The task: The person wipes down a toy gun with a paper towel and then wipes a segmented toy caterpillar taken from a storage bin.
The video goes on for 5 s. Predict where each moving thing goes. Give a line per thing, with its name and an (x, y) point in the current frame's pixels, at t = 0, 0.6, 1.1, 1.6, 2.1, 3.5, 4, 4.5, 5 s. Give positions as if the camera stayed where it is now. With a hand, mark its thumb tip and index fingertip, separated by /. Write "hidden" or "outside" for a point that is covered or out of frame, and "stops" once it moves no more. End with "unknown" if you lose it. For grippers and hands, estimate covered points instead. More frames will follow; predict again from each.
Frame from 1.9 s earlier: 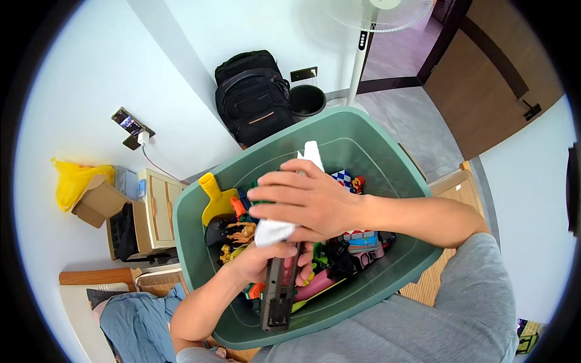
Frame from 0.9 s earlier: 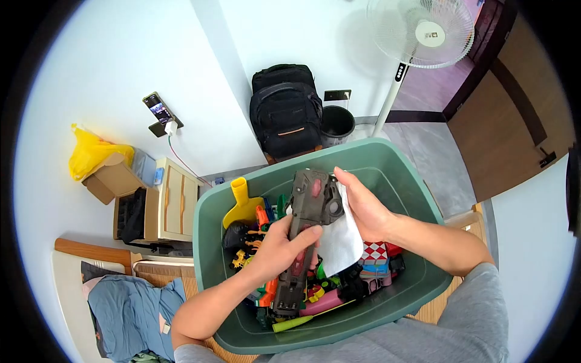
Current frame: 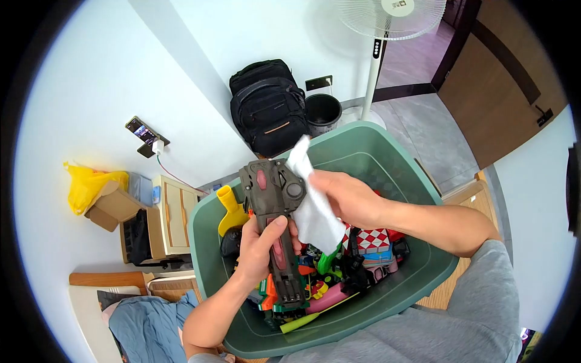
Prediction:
dark gray toy gun with red accents and white extendable blade: (276, 222) (282, 224) (279, 218) (280, 216) (295, 162) (263, 229) (306, 195) (300, 180) (259, 211)
white paper towel: (313, 204) (319, 219) (331, 233) (352, 253) (347, 206) (325, 204) (342, 179) (345, 191) (314, 200)
left hand: (280, 218)/(288, 221) (291, 224)/(295, 223) (275, 227)/(289, 219) (287, 247)/(274, 204) (302, 236)/(284, 205) (252, 252)/(193, 242) (309, 261)/(337, 244) (304, 238)/(297, 199) (284, 228)/(290, 208)
right hand: (313, 168)/(289, 183) (305, 192)/(294, 201) (322, 207)/(298, 217) (341, 236)/(313, 236) (349, 173)/(321, 175) (322, 192)/(314, 198) (349, 158)/(318, 150) (354, 169)/(322, 160) (319, 196)/(300, 188)

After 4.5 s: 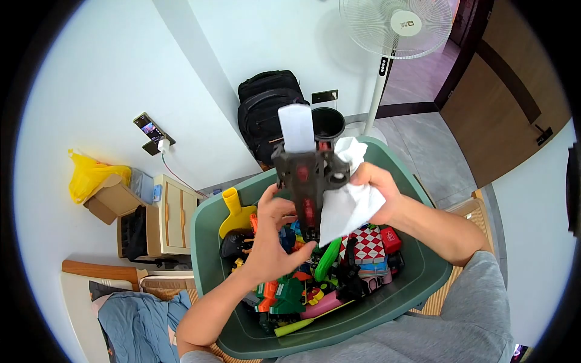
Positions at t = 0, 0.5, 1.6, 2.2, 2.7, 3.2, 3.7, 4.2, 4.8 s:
dark gray toy gun with red accents and white extendable blade: (306, 186) (264, 213) (284, 218) (286, 218) (279, 215) (277, 217) (280, 220) (271, 228) (260, 226)
white paper towel: (347, 198) (317, 205) (323, 226) (325, 225) (319, 229) (312, 238) (319, 238) (303, 228) (319, 213)
left hand: (304, 242)/(301, 203) (287, 230)/(294, 212) (302, 234)/(299, 215) (305, 235)/(300, 215) (295, 228)/(295, 214) (290, 219)/(293, 206) (270, 207)/(286, 201) (267, 222)/(286, 197) (263, 220)/(262, 199)
right hand: (356, 178)/(327, 169) (323, 202)/(305, 193) (470, 280)/(464, 297) (465, 284)/(462, 294) (312, 224)/(305, 174) (303, 250)/(296, 219) (302, 223)/(297, 236) (303, 241)/(304, 238) (319, 188)/(307, 211)

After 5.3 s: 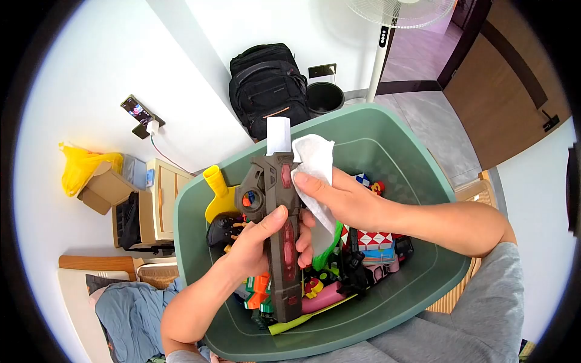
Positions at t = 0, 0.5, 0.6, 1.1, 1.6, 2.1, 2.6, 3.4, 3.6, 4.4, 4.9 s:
dark gray toy gun with red accents and white extendable blade: (282, 222) (285, 218) (295, 199) (248, 168) (240, 172) (248, 170) (255, 170) (269, 173) (259, 170) (238, 200) (229, 201)
white paper towel: (314, 181) (326, 175) (334, 156) (310, 181) (302, 237) (303, 240) (304, 245) (305, 228) (307, 221) (306, 226) (311, 232)
left hand: (278, 206)/(309, 224) (302, 219)/(315, 223) (311, 231)/(316, 221) (283, 206)/(281, 182) (268, 190)/(273, 172) (274, 191)/(281, 177) (280, 195)/(285, 178) (277, 194)/(291, 174) (280, 194)/(288, 173) (266, 200)/(263, 184) (256, 208)/(256, 193)
right hand: (297, 179)/(287, 191) (302, 168)/(293, 178) (312, 147)/(299, 152) (314, 156)/(296, 171) (291, 251)/(279, 232) (288, 243)/(286, 241) (286, 241)/(284, 243) (304, 252)/(297, 238) (307, 241)/(300, 224) (310, 243)/(304, 221) (310, 260)/(303, 242)

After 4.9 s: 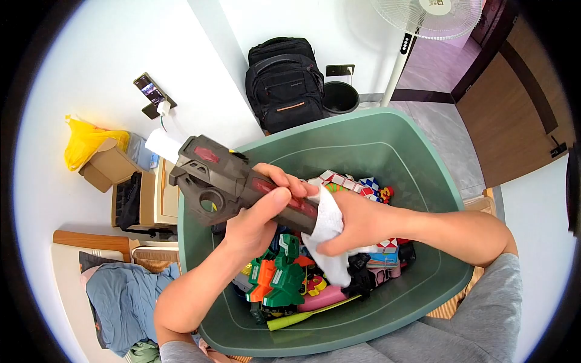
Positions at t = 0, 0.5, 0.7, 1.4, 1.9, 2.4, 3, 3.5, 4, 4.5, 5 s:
dark gray toy gun with red accents and white extendable blade: (252, 189) (246, 195) (239, 199) (238, 183) (269, 181) (260, 186) (275, 196) (300, 197) (337, 160) (364, 155) (349, 155)
white paper towel: (328, 229) (343, 268) (346, 270) (327, 204) (348, 181) (338, 238) (336, 269) (331, 250) (330, 199) (331, 185) (317, 181)
left hand: (282, 198)/(281, 183) (255, 206)/(273, 187) (249, 209)/(267, 201) (220, 155)/(245, 161) (248, 161)/(279, 158) (240, 163)/(264, 158) (289, 192)/(311, 175) (323, 219)/(330, 199) (316, 215)/(304, 156) (335, 241)/(315, 169) (340, 254)/(338, 198)
right hand: (326, 257)/(318, 239) (324, 270)/(315, 260) (323, 273)/(313, 263) (310, 226)/(308, 195) (365, 134)/(331, 141) (331, 169)/(300, 200) (324, 248)/(295, 228) (314, 252)/(296, 200) (318, 204)/(314, 180) (349, 170)/(333, 149) (339, 176)/(328, 178)

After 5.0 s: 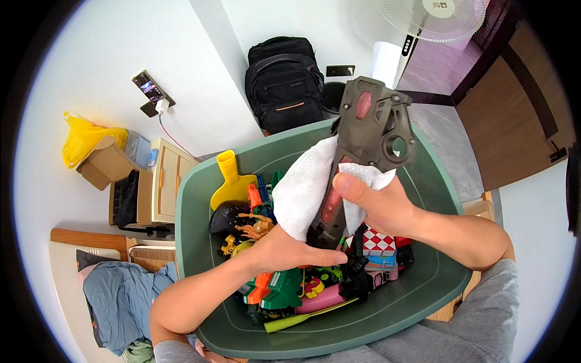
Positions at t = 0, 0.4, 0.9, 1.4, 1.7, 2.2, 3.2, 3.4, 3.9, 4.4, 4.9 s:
dark gray toy gun with red accents and white extendable blade: (350, 159) (324, 162) (314, 167) (326, 198) (322, 198) (300, 197) (316, 218) (312, 226) (308, 226) (289, 290) (274, 289)
white paper towel: (318, 186) (301, 181) (367, 137) (360, 161) (363, 156) (358, 148) (349, 152) (362, 157) (373, 133) (327, 200) (361, 142)
left hand: (338, 259)/(338, 202) (331, 232)/(315, 173) (326, 234)/(306, 188) (339, 242)/(333, 239) (334, 227)/(330, 220) (317, 205)/(311, 208) (336, 242)/(327, 229) (330, 253)/(324, 236) (308, 262)/(310, 222) (342, 245)/(341, 220) (320, 253)/(327, 240)
right hand: (340, 182)/(328, 183) (336, 175)/(313, 169) (384, 127)/(341, 113) (357, 130)/(340, 129) (359, 126)/(342, 134) (385, 114)/(356, 116) (349, 163)/(332, 134) (365, 155)/(351, 146) (363, 119)/(367, 131) (317, 188)/(336, 198) (351, 128)/(362, 144)

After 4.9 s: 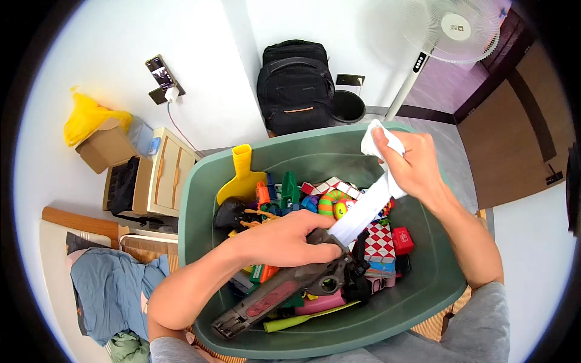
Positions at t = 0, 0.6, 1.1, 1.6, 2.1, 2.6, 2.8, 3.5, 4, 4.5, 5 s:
dark gray toy gun with red accents and white extendable blade: (289, 286) (282, 284) (283, 281) (290, 276) (301, 270) (312, 261) (314, 262) (303, 258) (304, 254) (304, 264) (303, 268)
white paper towel: (381, 150) (394, 140) (416, 121) (349, 207) (345, 180) (345, 169) (344, 180) (369, 162) (389, 145) (398, 137) (381, 159)
left hand: (339, 251)/(342, 241) (347, 258)/(339, 245) (343, 260)/(337, 243) (332, 264)/(340, 230) (342, 249)/(335, 216) (347, 241)/(335, 213) (353, 241)/(340, 216) (347, 239)/(330, 210) (346, 235)/(331, 208) (346, 244)/(336, 213) (345, 246)/(335, 216)
right hand: (375, 135)/(380, 152) (387, 124)/(391, 145) (426, 100)/(405, 113) (315, 263)/(305, 223) (342, 186)/(348, 140) (346, 173)/(329, 161) (335, 195)/(320, 183) (371, 141)/(347, 153) (394, 121)/(370, 130) (406, 113)/(381, 124) (378, 149)/(354, 154)

